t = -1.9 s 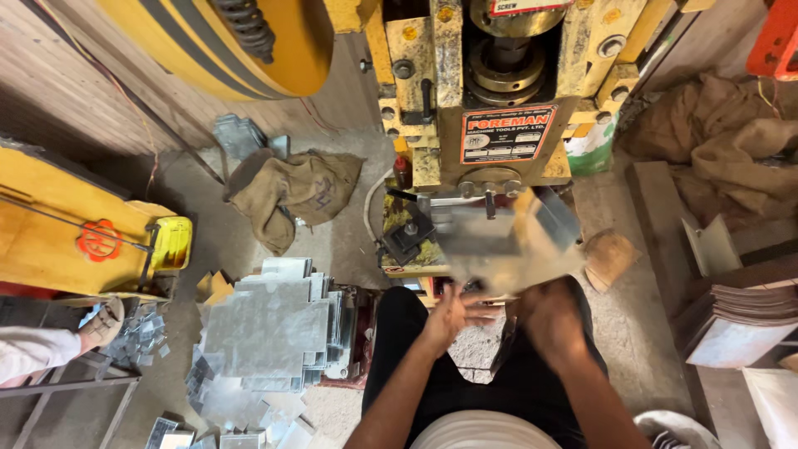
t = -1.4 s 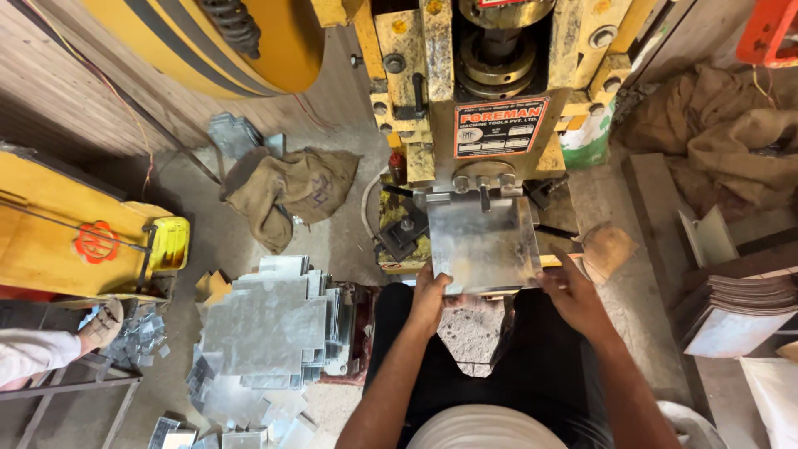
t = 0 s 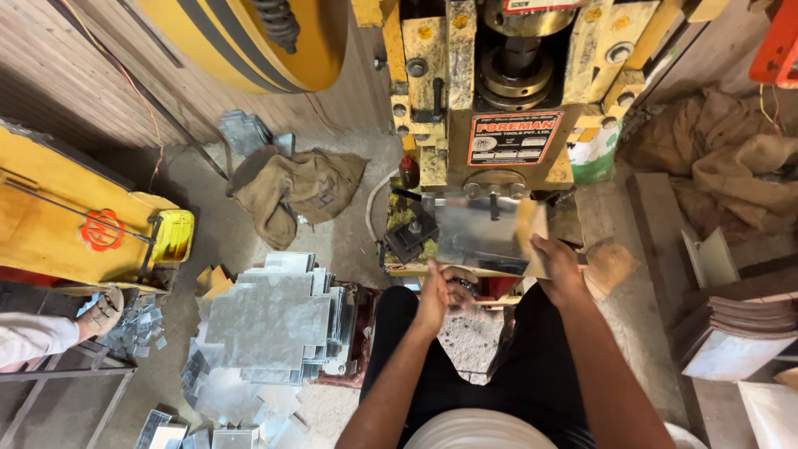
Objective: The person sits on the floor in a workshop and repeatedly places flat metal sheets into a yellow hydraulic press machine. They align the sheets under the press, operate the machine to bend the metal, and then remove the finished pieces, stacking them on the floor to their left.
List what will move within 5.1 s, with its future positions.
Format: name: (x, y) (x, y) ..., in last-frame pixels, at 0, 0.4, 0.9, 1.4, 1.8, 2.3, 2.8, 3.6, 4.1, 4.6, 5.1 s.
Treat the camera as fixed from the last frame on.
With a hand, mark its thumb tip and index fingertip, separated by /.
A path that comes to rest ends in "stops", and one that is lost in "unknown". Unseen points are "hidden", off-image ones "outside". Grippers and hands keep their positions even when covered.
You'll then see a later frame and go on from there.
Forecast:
notched galvanized metal sheet: (490, 237) (488, 244) (490, 241) (491, 242) (482, 226) (503, 300) (487, 262) (485, 218) (497, 228) (487, 267) outside
left hand: (426, 259)/(455, 250) (447, 266)/(454, 257) (446, 267)/(450, 252) (466, 319)/(487, 315) (483, 243)/(486, 261) (470, 309)/(478, 314) (438, 282)/(447, 263) (450, 245)/(434, 230) (468, 249)/(444, 222) (445, 326)/(437, 293) (424, 311)/(425, 295)
right hand: (537, 236)/(531, 237) (505, 276)/(499, 273) (499, 276)/(492, 278) (500, 276)/(496, 279) (520, 276)/(507, 280) (569, 282)/(533, 275) (516, 278)/(536, 258) (509, 246)/(541, 221) (515, 243)/(540, 216) (531, 263)/(537, 244) (346, 422)/(334, 426)

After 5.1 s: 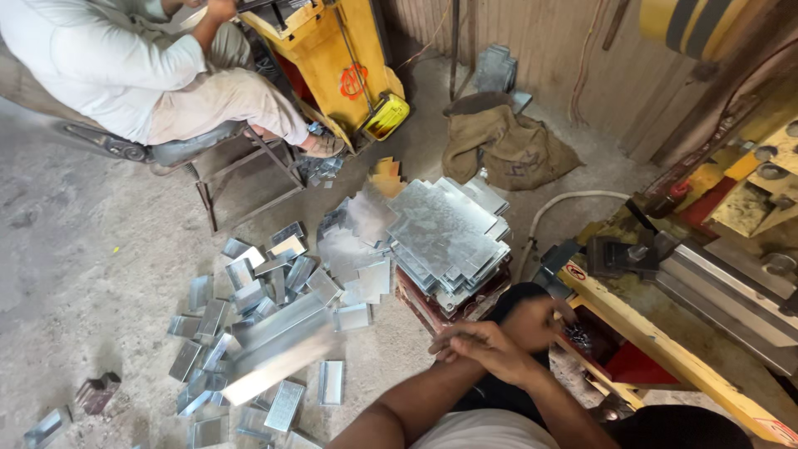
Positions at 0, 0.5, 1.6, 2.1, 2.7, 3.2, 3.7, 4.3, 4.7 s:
notched galvanized metal sheet: (441, 231) (416, 220) (659, 370) (693, 340) (698, 341) (708, 340) (691, 345) (687, 333) (695, 333)
left hand: (557, 323)/(571, 312) (401, 215)/(371, 201) (605, 324)/(611, 313) (613, 321)/(618, 326) (606, 293)/(622, 323) (615, 300)/(630, 313) (627, 321)/(625, 309) (601, 320)/(610, 318) (599, 299)/(600, 318)
right hand: (452, 342)/(435, 337) (528, 325)/(508, 316) (681, 430)/(671, 407) (718, 404)/(739, 388) (791, 425)/(735, 388) (774, 396)/(761, 382) outside/(752, 445) (725, 400)/(728, 389) (765, 401)/(733, 397)

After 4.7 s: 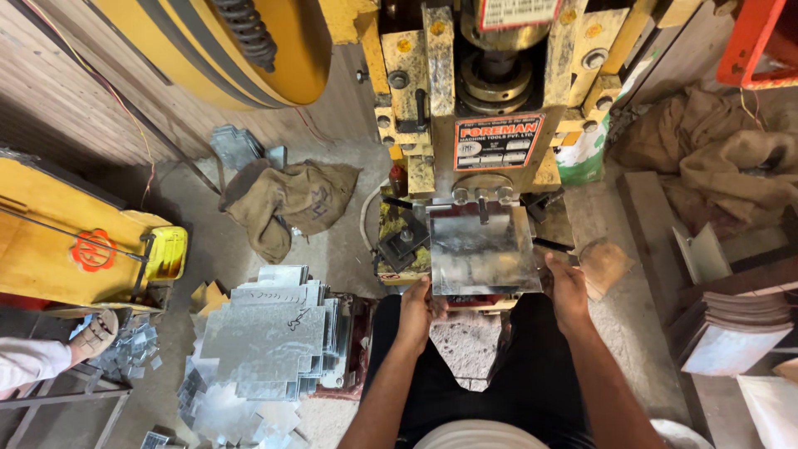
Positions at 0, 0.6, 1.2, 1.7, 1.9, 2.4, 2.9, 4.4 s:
notched galvanized metal sheet: (484, 251) (489, 244) (478, 253) (489, 228) (484, 234) (489, 281) (481, 238) (392, 328)
left hand: (424, 277)/(436, 288) (430, 270)/(460, 273) (445, 272)/(438, 260) (477, 291)/(479, 289) (488, 244)/(492, 264) (427, 272)/(447, 277) (451, 266)/(442, 247) (424, 331)/(449, 330)
right hand: (548, 255)/(537, 266) (540, 248)/(534, 246) (495, 283)/(487, 287) (518, 282)/(497, 286) (537, 283)/(504, 289) (544, 266)/(523, 258) (510, 262)/(540, 249) (449, 314)/(446, 299)

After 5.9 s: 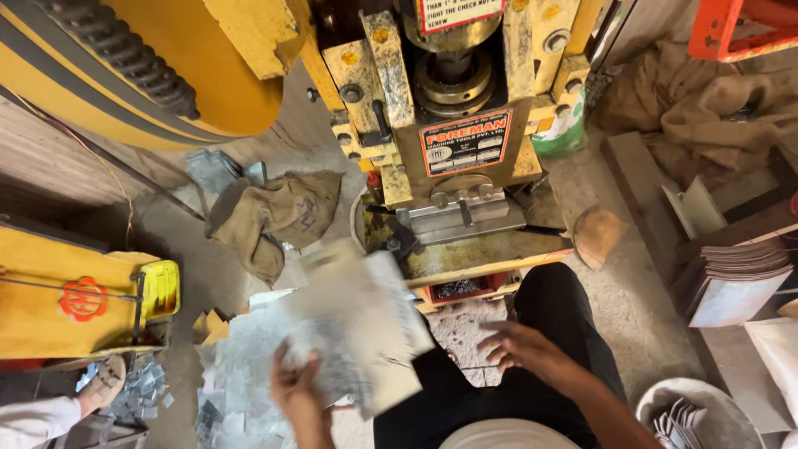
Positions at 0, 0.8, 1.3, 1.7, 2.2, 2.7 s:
notched metal sheet with marker writing: (349, 327) (466, 255) (466, 251) (466, 244) (471, 245) (464, 241)
left hand: (318, 356)/(290, 342) (427, 285)/(431, 285) (409, 275)/(429, 281) (400, 272)/(425, 266) (449, 279)/(445, 266) (426, 280)/(433, 276)
right hand: (507, 341)/(482, 330) (521, 255)/(515, 237) (543, 240)/(514, 240) (521, 220)/(506, 224) (523, 331)/(508, 331) (524, 264)/(521, 242)

